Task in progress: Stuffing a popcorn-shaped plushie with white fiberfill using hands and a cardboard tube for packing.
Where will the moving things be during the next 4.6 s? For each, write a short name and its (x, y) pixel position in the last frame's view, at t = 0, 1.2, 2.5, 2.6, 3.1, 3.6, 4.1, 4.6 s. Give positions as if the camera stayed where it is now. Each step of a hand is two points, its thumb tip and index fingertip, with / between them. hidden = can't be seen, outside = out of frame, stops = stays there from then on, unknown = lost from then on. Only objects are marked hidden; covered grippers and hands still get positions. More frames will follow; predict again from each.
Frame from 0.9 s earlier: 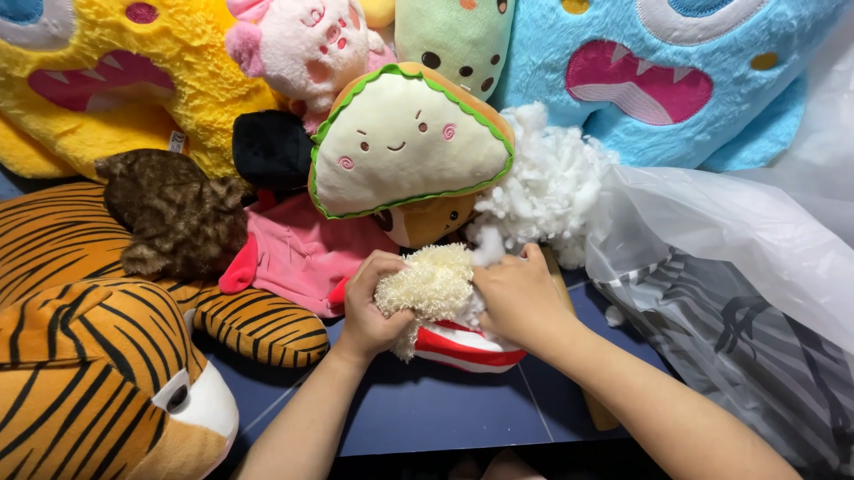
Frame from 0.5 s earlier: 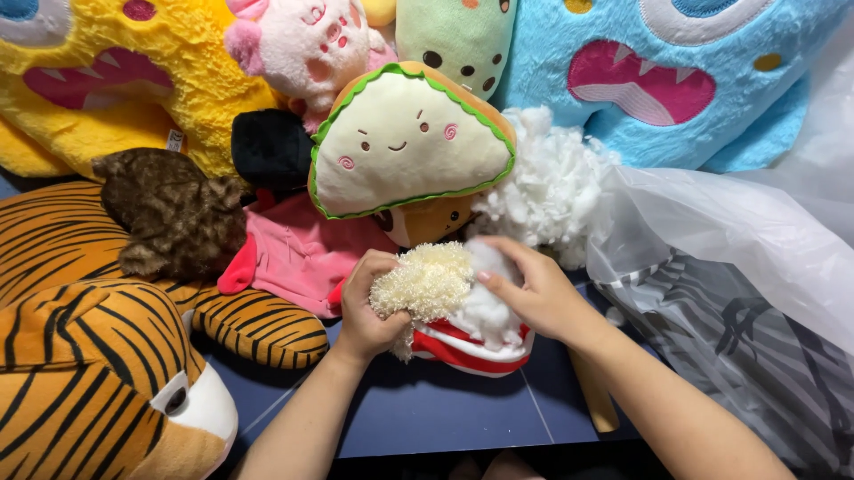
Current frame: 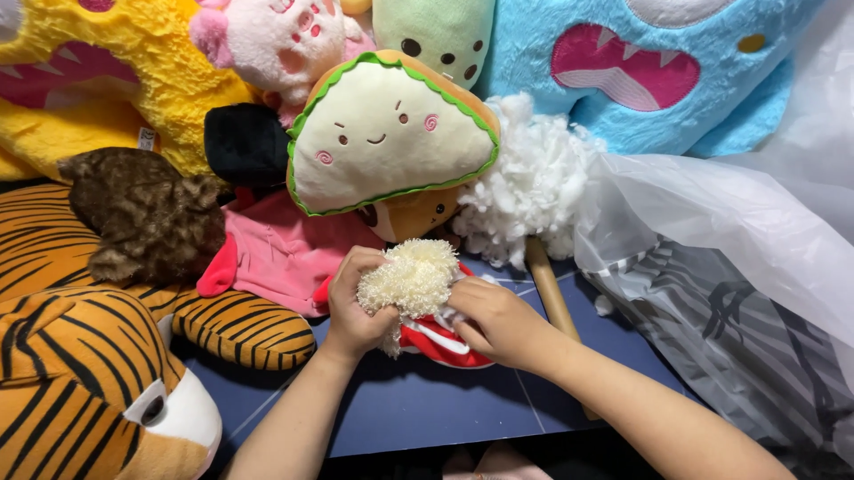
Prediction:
red-and-white striped popcorn plushie: (422, 301) (427, 309) (432, 310) (432, 311) (443, 317) (452, 315) (444, 313) (447, 335)
brown cardboard tube: (556, 313) (556, 313) (556, 313) (556, 313) (556, 313) (610, 361) (592, 344) (554, 330)
handful of white fiberfill: (450, 315) hidden (477, 279) (480, 289) (467, 306) (480, 298) hidden hidden
left hand: (400, 302)/(387, 266) (392, 303)/(385, 275) (391, 310)/(386, 277) (391, 309)/(388, 279) (378, 304)/(399, 249) (423, 311)/(403, 259) (405, 321)/(401, 270) (410, 325)/(404, 287)
right hand: (453, 319)/(442, 309) (440, 371)/(471, 350) (445, 361)/(459, 325) (448, 369)/(468, 336) (580, 349)/(538, 325) (584, 396)/(590, 357) (599, 355)/(583, 337) (527, 340)/(527, 340)

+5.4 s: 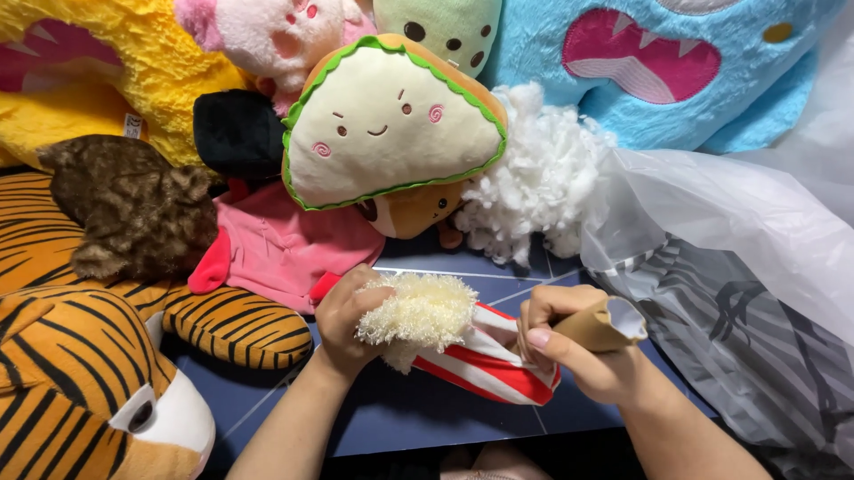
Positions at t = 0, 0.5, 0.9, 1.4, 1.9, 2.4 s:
red-and-white striped popcorn plushie: (454, 336) (451, 324) (441, 328) (443, 318) (439, 307) (438, 308)
brown cardboard tube: (582, 333) (685, 365) (616, 327) (566, 338) (565, 314) (565, 314)
left hand: (407, 329)/(389, 294) (404, 332)/(396, 280) (378, 348)/(387, 282) (386, 332)/(382, 275) (387, 316)/(379, 266) (385, 320)/(379, 268)
right hand: (524, 330)/(549, 350) (824, 400)/(761, 353) (687, 349)/(693, 325) (589, 357)/(588, 357) (577, 207)/(564, 145) (581, 148)/(566, 157)

